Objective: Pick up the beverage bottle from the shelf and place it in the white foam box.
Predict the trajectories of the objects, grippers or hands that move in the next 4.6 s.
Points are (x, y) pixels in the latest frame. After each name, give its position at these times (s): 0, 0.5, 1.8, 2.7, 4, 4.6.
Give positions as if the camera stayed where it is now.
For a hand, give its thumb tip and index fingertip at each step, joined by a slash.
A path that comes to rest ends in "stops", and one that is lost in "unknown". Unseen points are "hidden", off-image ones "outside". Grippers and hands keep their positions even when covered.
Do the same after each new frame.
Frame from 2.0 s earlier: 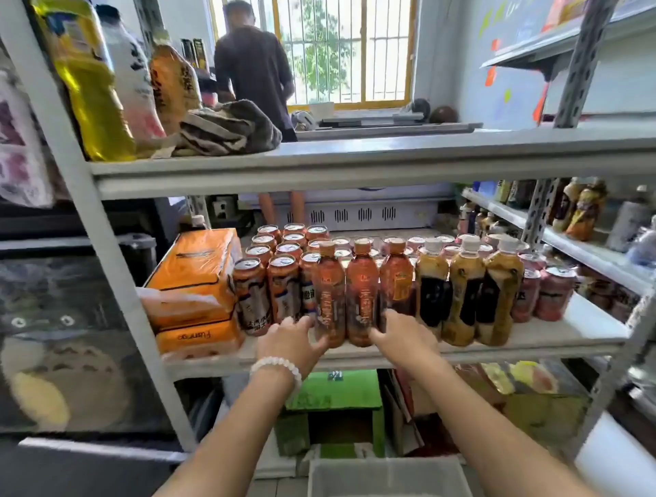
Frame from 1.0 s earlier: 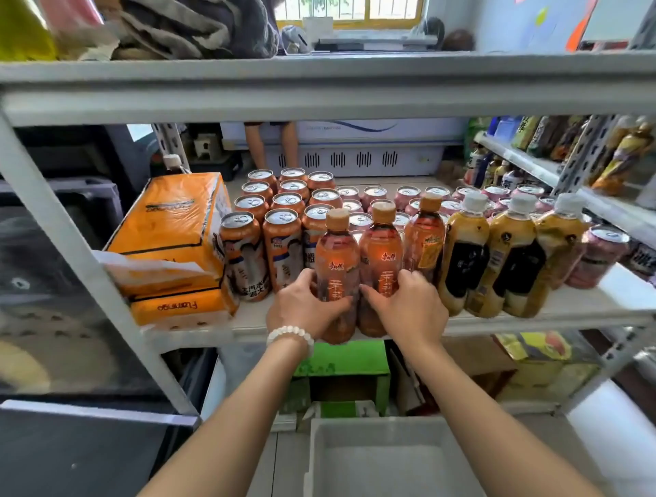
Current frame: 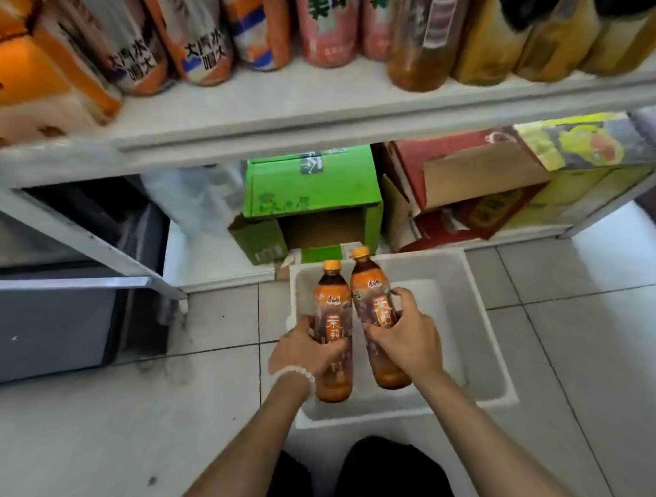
orange-capped tea bottle: (333, 333) (333, 324) (331, 347) stops
orange-capped tea bottle: (377, 320) (364, 331) (370, 323) stops
orange-capped tea bottle: (425, 36) (425, 36) (425, 36) outside (435, 235) (405, 320)
yellow milk tea bottle with black label: (492, 33) (492, 33) (492, 33) outside (501, 232) (442, 326)
left hand: (352, 336)/(324, 324) (344, 323)/(321, 321) (366, 256)/(341, 240) outside (515, 254)/(457, 220) (431, 318)/(407, 309)
right hand: (362, 319)/(387, 289) (352, 331)/(374, 311) (401, 259)/(409, 244) outside (520, 242)/(561, 203) (438, 318)/(457, 300)

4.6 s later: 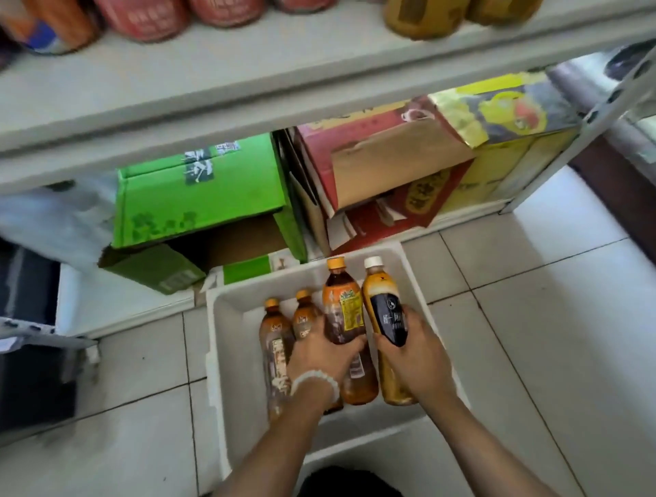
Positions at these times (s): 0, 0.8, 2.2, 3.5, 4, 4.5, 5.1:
orange-capped tea bottle: (348, 330) (346, 346) hidden (338, 343) stops
yellow milk tea bottle with black label: (388, 330) (376, 335) hidden (386, 319) stops
yellow milk tea bottle with black label: (425, 14) hidden outside (314, 225) (301, 344) (322, 346) (310, 344)
yellow milk tea bottle with black label: (504, 9) hidden outside (397, 208) (348, 331) (358, 336) (357, 334)
left hand: (366, 332)/(341, 323) (349, 336)/(321, 328) outside (369, 243)/(295, 246) (319, 341)/(289, 340) (325, 329)/(298, 327) (307, 350)/(282, 338)
right hand: (375, 328)/(395, 303) (365, 334)/(380, 314) outside (400, 251)/(443, 183) (323, 350)/(344, 316) (327, 331)/(353, 317) (351, 331)/(360, 324)

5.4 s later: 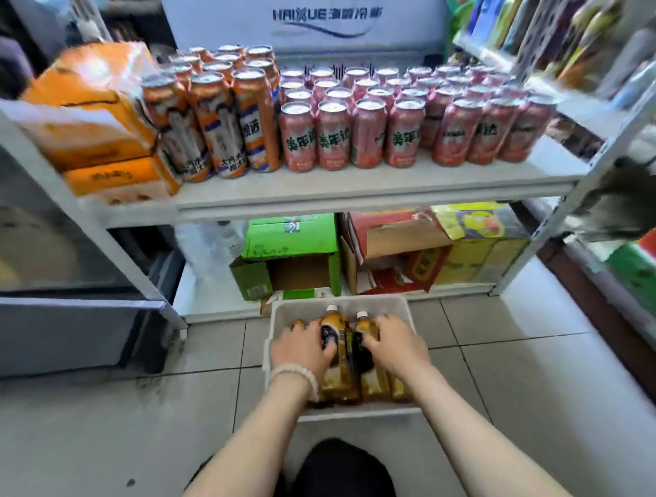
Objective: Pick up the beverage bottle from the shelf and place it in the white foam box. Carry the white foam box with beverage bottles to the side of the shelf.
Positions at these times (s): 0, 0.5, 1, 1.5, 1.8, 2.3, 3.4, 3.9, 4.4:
white foam box: (345, 359) (345, 359) (345, 359) (345, 359) (345, 359) (344, 351) (303, 385) outside hidden
orange-capped tea bottle: (295, 354) (295, 354) (295, 354) (295, 354) (295, 354) (295, 354) (210, 400) hidden hidden
orange-capped tea bottle: (318, 355) (318, 355) (318, 355) (318, 355) (318, 355) (318, 355) (251, 401) outside hidden
orange-capped tea bottle: (351, 367) (351, 367) (351, 367) (351, 367) (351, 367) (351, 367) (322, 400) (132, 293) hidden
yellow milk tea bottle with black label: (389, 347) (389, 347) (389, 347) (389, 347) (389, 347) (389, 347) (384, 356) (252, 55) hidden
yellow milk tea bottle with black label: (333, 351) (333, 351) (333, 351) (333, 351) (333, 351) (333, 351) (282, 370) outside hidden
yellow milk tea bottle with black label: (368, 356) (368, 356) (368, 356) (368, 356) (368, 356) (368, 356) (344, 366) (124, 121) hidden
left hand: (331, 333)/(317, 330) (314, 371)/(299, 355) unknown
right hand: (364, 327)/(368, 320) (353, 375)/(362, 355) unknown

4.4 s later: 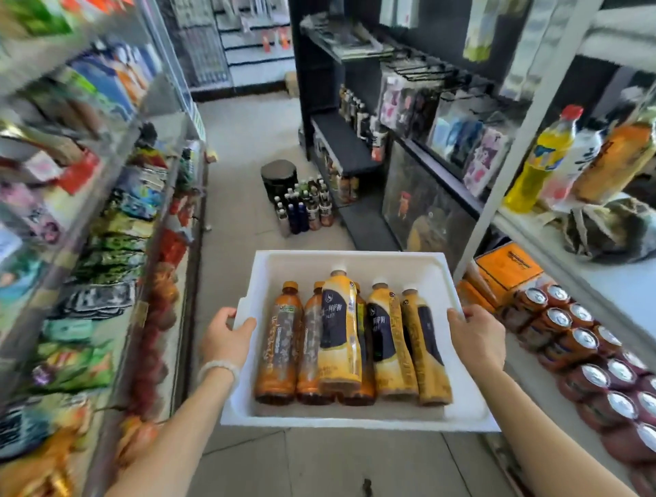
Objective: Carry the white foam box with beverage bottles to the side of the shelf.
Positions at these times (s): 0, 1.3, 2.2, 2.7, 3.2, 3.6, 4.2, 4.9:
white foam box: (355, 338) (224, 237) (212, 165) (219, 141) (217, 117) (214, 103) (223, 90) (226, 79)
orange-capped tea bottle: (281, 345) (169, 267) (176, 187) (189, 159) (192, 133) (191, 117) (203, 102) (209, 87)
orange-capped tea bottle: (311, 345) (197, 260) (194, 184) (203, 156) (204, 131) (202, 115) (213, 100) (216, 87)
orange-capped tea bottle: (363, 346) (228, 245) (214, 168) (221, 142) (220, 118) (216, 104) (225, 90) (227, 79)
yellow milk tea bottle with black label: (424, 346) (258, 222) (232, 148) (236, 125) (233, 102) (227, 90) (236, 78) (236, 70)
yellow milk tea bottle with black label: (339, 331) (211, 238) (205, 167) (212, 142) (212, 119) (209, 105) (219, 91) (223, 80)
yellow milk tea bottle with black label: (390, 341) (245, 232) (226, 161) (230, 136) (227, 113) (223, 99) (231, 86) (232, 76)
left hand: (252, 315)/(245, 316) (125, 241)/(115, 247) (150, 160)/(146, 161) (171, 140)/(166, 138) (176, 117)/(173, 117) (178, 101)/(175, 102) (191, 87)/(188, 90) (199, 74)/(198, 76)
right hand: (457, 306)/(457, 322) (297, 199)/(303, 212) (267, 146)/(270, 155) (263, 128)/(262, 130) (254, 104)/(256, 108) (248, 93)/(248, 95) (252, 81)/(252, 83) (252, 73)/(252, 76)

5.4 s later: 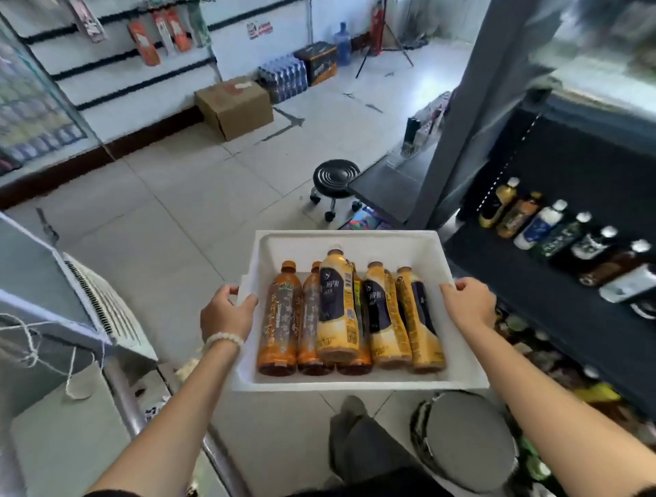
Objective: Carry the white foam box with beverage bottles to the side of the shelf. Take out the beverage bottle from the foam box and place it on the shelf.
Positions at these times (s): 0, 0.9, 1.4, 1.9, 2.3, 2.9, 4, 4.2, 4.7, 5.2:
white foam box: (354, 309) (403, 261) (388, 309) (386, 327) (386, 327) (392, 329) stops
orange-capped tea bottle: (281, 321) (361, 233) (362, 286) (365, 306) (367, 307) (372, 303) stops
orange-capped tea bottle: (310, 321) (375, 260) (368, 303) (371, 319) stops
orange-capped tea bottle: (362, 321) (404, 269) (391, 313) (389, 329) stops
yellow milk tea bottle with black label: (418, 319) (441, 291) (416, 331) (408, 344) stops
yellow milk tea bottle with black label: (337, 306) (396, 248) (386, 298) (384, 318) stops
yellow milk tea bottle with black label: (384, 316) (422, 272) (402, 317) (397, 333) stops
left hand: (251, 292)/(240, 293) (359, 209)/(354, 205) (359, 269)/(355, 265) (363, 294)/(359, 289) (361, 295)/(357, 294) (374, 284)/(374, 277) (409, 252)/(401, 250) (395, 243)/(388, 243) (388, 255)/(378, 255) (391, 292)/(379, 288)
right hand: (449, 285)/(450, 301) (480, 291)/(473, 300) (440, 331)/(437, 337) (426, 346)/(424, 351) (427, 345)/(427, 350) (414, 310)/(423, 311) (482, 257)/(486, 257) (456, 229)/(458, 230) (427, 241)/(428, 242) (414, 289)/(414, 288)

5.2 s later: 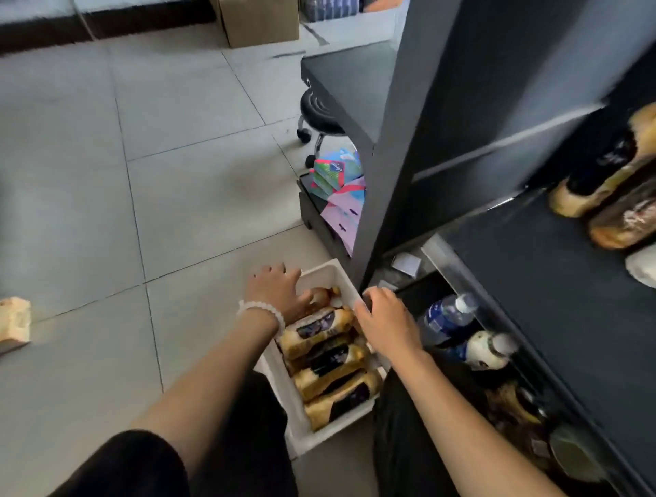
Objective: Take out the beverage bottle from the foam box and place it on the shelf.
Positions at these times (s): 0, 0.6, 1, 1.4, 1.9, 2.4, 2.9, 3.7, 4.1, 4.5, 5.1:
yellow milk tea bottle with black label: (316, 330) (316, 330) (316, 330) (316, 330) (328, 327) (321, 325) (316, 300) (502, 206) (565, 172) (552, 177) (554, 178)
yellow milk tea bottle with black label: (331, 367) (331, 367) (331, 367) (331, 367) (332, 370) (338, 364) (381, 321) outside outside (640, 164) (638, 165)
left hand: (311, 286)/(297, 272) (308, 312)/(292, 299) (307, 320)/(291, 309) (320, 330)/(308, 315) (332, 337)/(319, 313) (330, 341)/(313, 324) (337, 307)/(309, 284) (536, 203)/(498, 178) (592, 185)/(562, 154) (584, 200)/(546, 157) (568, 202)/(537, 158)
right hand: (357, 296)/(362, 295) (364, 336)/(369, 325) (357, 342)/(371, 327) (352, 344)/(364, 343) (342, 345)/(361, 365) (341, 346)/(368, 350) (363, 298)/(406, 275) (646, 128)/outside (629, 131)/outside (594, 153)/outside (619, 148)/outside

